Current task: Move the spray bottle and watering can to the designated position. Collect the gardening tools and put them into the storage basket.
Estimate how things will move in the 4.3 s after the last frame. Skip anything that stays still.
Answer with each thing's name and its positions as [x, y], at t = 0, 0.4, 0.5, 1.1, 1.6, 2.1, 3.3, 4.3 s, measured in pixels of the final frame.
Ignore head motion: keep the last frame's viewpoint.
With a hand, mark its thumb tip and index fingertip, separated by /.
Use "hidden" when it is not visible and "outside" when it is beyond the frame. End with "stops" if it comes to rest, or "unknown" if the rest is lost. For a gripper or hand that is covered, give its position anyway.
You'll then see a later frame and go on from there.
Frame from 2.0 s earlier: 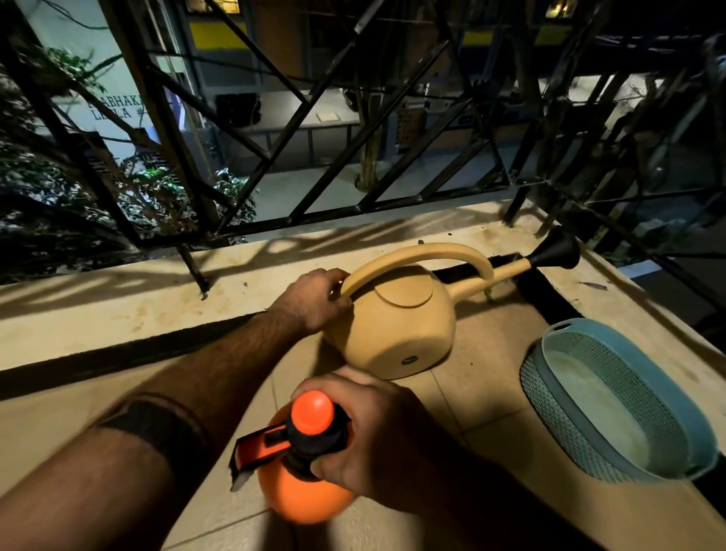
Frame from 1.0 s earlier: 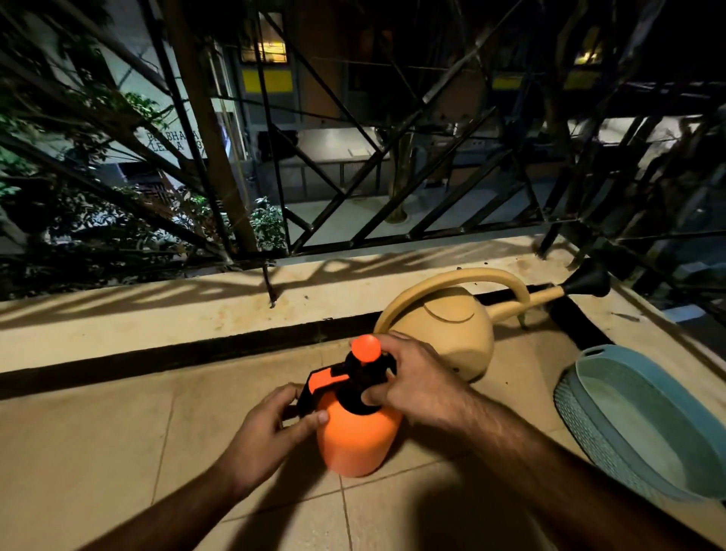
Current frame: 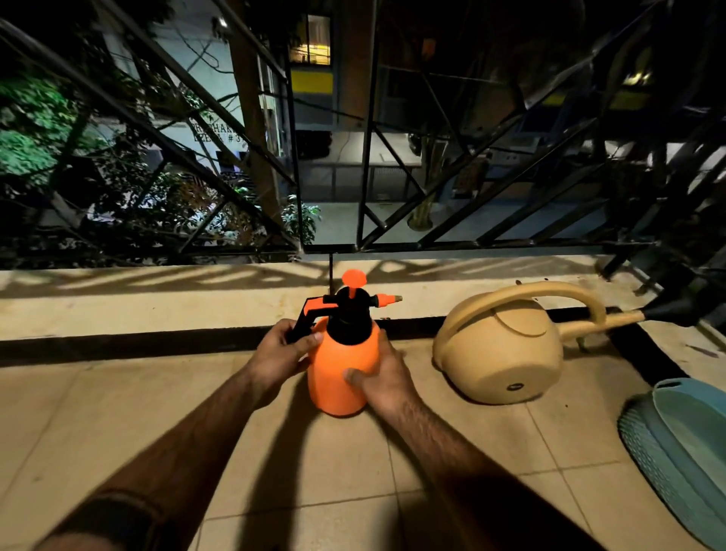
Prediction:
orange spray bottle: [344, 358] [336, 344] [338, 343] [339, 343] [340, 342] [340, 321] [340, 321] hidden
left hand: [319, 337]/[310, 333] [329, 337]/[310, 323] [328, 336]/[314, 333] [325, 332]/[319, 320] [322, 370]/[311, 379] [344, 289]/[314, 225] unknown
right hand: [345, 371]/[382, 319] [337, 362]/[374, 318] [341, 361]/[378, 322] [350, 379]/[376, 330] [363, 363]/[377, 337] [405, 276]/[428, 253] unknown

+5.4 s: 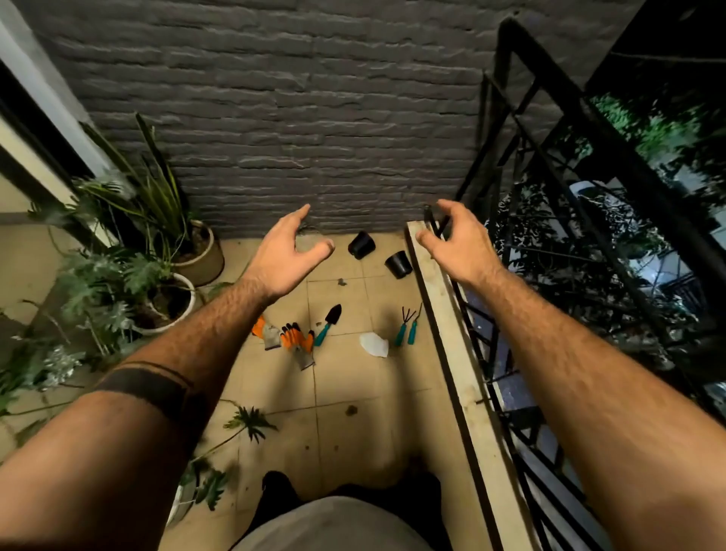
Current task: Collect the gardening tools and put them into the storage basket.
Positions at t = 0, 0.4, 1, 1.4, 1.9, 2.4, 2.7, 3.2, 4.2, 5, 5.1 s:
teal-handled trowel: [328, 324] [328, 324] [328, 324] [334, 322] [342, 321] [378, 322] [378, 322] [377, 319] [377, 296] [390, 221] [395, 230]
teal-handled hand rake: [403, 327] [403, 327] [403, 327] [403, 327] [402, 329] [392, 320] [387, 319] [384, 320] [387, 296] [414, 227] [420, 238]
teal-handled weeder: [414, 325] [414, 325] [414, 325] [414, 325] [414, 325] [414, 325] [414, 325] [414, 327] [410, 306] [486, 246] [505, 260]
left hand: [334, 240]/[308, 203] [401, 223]/[376, 193] [368, 279]/[357, 258] [354, 312]/[348, 296] [343, 331]/[339, 324] [386, 322]/[384, 324] [388, 324]/[386, 324] [384, 322]/[381, 319] [386, 302]/[384, 293] [413, 231]/[405, 225] [420, 239]/[410, 232]
right hand: [421, 229]/[444, 201] [467, 224]/[481, 204] [406, 279]/[420, 262] [394, 314]/[404, 302] [395, 339]/[403, 335] [385, 325]/[388, 324] [381, 327]/[383, 322] [406, 339]/[415, 333] [405, 311]/[403, 315] [474, 252]/[472, 257] [490, 262]/[488, 270]

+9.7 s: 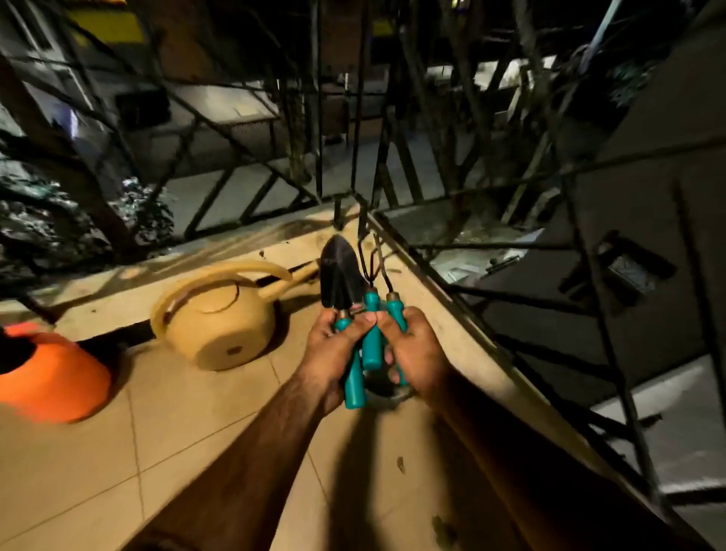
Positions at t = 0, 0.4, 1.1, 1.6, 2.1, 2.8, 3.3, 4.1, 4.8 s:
teal-handled trowel: [344, 316] [322, 338] [321, 364] [315, 379] [335, 366] [349, 364] [346, 350] [372, 339] [367, 345]
teal-handled hand rake: [372, 304] [344, 328] [342, 350] [337, 364] [358, 353] [371, 366] [369, 365] stops
teal-handled weeder: [394, 303] [404, 322] [376, 352] [376, 361] hidden hidden hidden hidden hidden
left hand: [374, 318]/[361, 314] [346, 340]/[337, 330] [343, 366]/[335, 357] [336, 380]/[329, 372] [356, 366]/[350, 359] [358, 371]/[357, 361] [355, 358]/[347, 345] [333, 362]/[306, 326] [333, 363]/[311, 323]
right hand: [380, 314]/[388, 322] [404, 326]/[410, 335] [387, 369]/[382, 355] [384, 351]/[382, 344] [365, 365]/[361, 356] [379, 367]/[381, 361] [356, 373]/[352, 361] [374, 356]/[388, 351] [385, 375]/[386, 351]

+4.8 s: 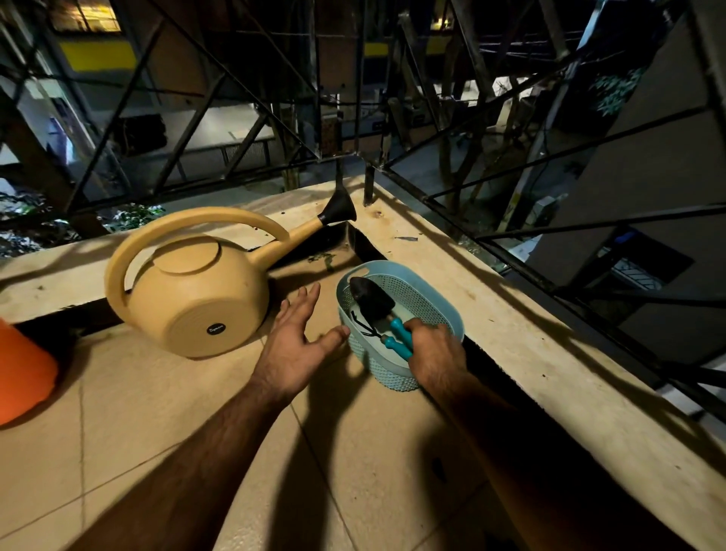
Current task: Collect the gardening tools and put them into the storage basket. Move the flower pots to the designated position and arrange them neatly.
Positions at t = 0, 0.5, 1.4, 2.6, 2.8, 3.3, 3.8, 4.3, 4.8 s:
left hand: [347, 325]/[314, 276] [352, 326]/[320, 275] [213, 78]/outside unknown
right hand: [412, 350]/[410, 322] [408, 328]/[412, 308] [314, 64]/[379, 26] unknown

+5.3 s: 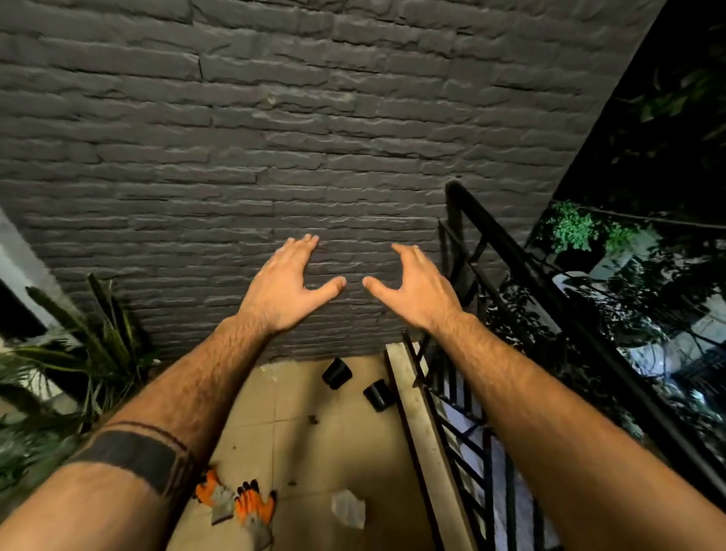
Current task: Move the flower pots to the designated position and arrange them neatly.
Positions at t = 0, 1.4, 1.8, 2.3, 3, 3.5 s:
small black flower pot: [336, 374] [336, 374] [336, 374] [344, 377] [348, 358] [352, 336]
small black flower pot: [379, 395] [379, 395] [379, 395] [376, 398] [379, 379] [385, 343]
left hand: [343, 277]/[314, 234] [357, 287]/[344, 269] [349, 344]/[341, 323] [351, 379]/[347, 357] [347, 367]/[346, 361] [350, 342]/[349, 338]
right hand: [365, 275]/[398, 242] [379, 289]/[395, 274] [369, 345]/[379, 327] [365, 387]/[374, 368] [376, 382]/[380, 379] [380, 347]/[384, 344]

